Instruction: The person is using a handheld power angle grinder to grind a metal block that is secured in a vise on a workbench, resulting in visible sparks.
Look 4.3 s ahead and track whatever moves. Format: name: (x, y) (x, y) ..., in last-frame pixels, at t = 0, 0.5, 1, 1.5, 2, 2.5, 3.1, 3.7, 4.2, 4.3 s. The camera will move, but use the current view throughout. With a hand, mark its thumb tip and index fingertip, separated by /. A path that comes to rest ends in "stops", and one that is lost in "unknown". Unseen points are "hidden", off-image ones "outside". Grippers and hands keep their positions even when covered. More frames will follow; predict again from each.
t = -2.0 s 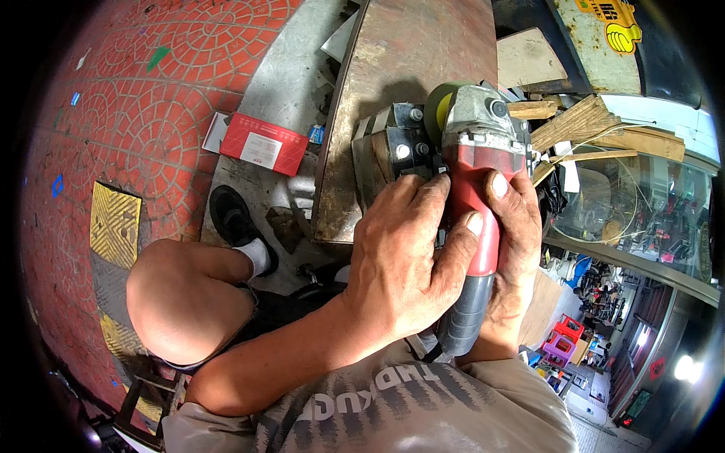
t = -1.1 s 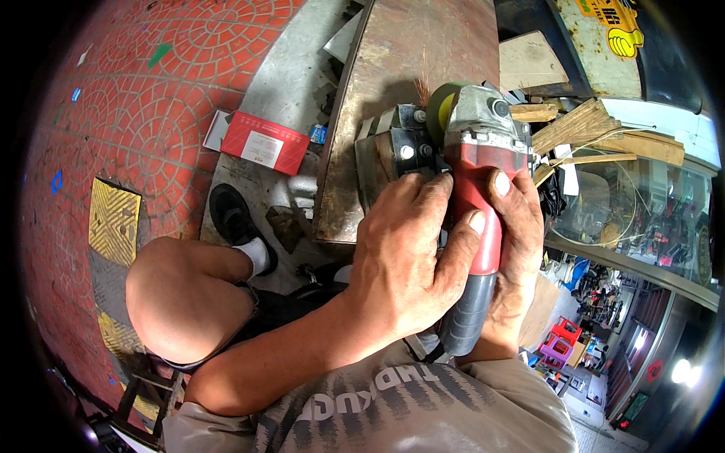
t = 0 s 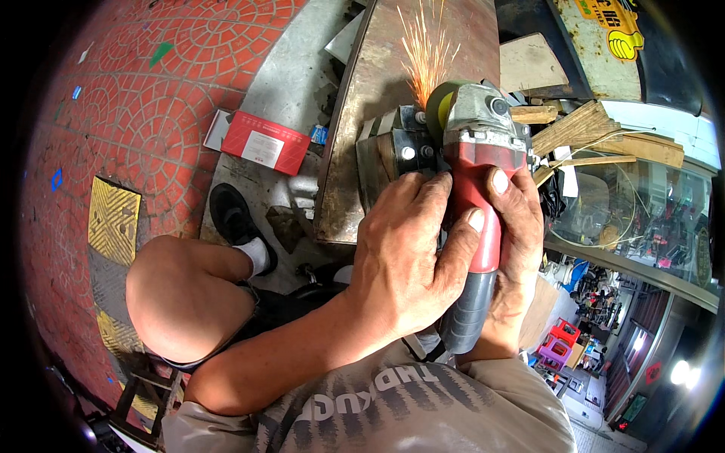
right hand: (496, 174)/(486, 125) (495, 174)/(486, 122) (494, 172)/(483, 121) (495, 171)/(486, 120) (496, 178)/(487, 115) (493, 169)/(486, 108) (496, 175)/(489, 108) (492, 170)/(482, 104) stops

